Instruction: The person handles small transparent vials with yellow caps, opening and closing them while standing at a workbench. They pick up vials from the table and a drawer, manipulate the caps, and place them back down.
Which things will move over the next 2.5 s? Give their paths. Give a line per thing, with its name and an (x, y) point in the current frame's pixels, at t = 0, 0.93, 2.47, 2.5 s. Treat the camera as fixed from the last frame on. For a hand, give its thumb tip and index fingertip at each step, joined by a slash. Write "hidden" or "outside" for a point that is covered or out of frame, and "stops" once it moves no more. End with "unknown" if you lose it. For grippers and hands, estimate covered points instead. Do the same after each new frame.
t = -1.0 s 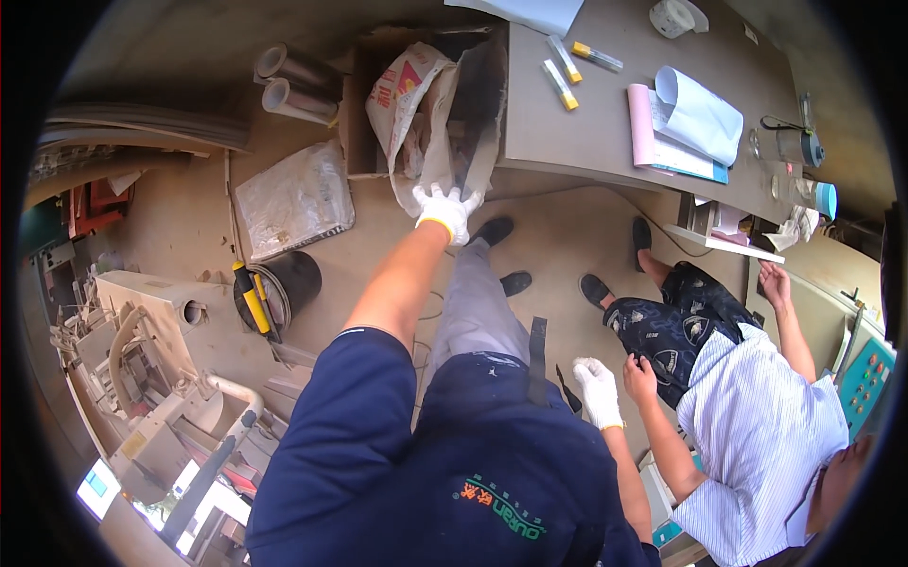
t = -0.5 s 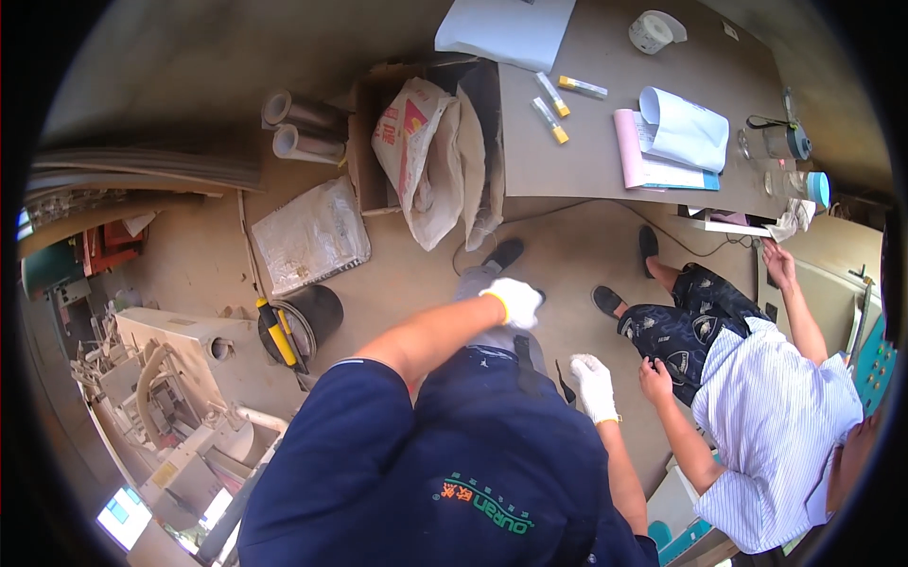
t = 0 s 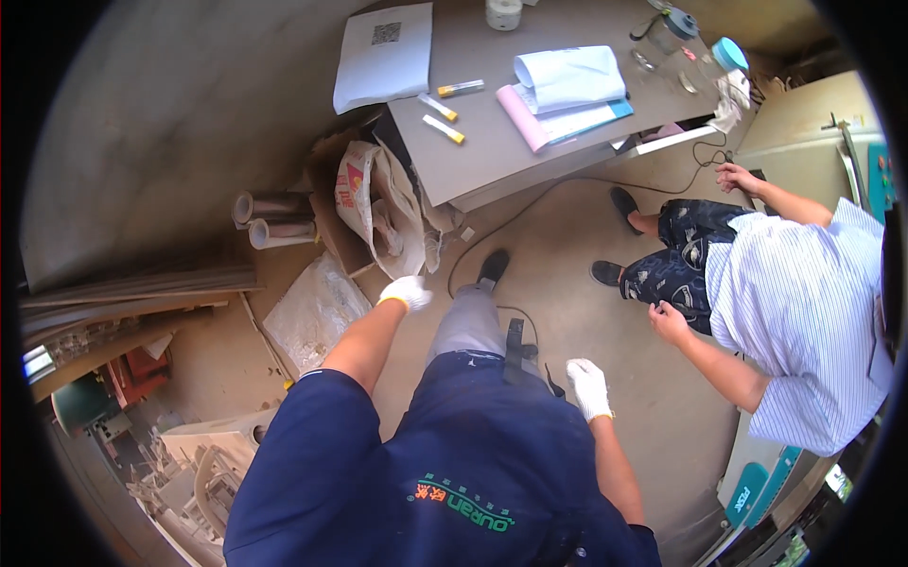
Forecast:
small transparent vial with yellow cap: (444, 129) (444, 129) (624, 98) (623, 98)
left hand: (430, 296)/(421, 289) (468, 172)/(449, 180) (616, 96)/(639, 106) (614, 99)/(637, 105)
right hand: (570, 368)/(568, 366) (556, 444)/(552, 443) (539, 387)/(536, 387) (540, 387)/(537, 387)

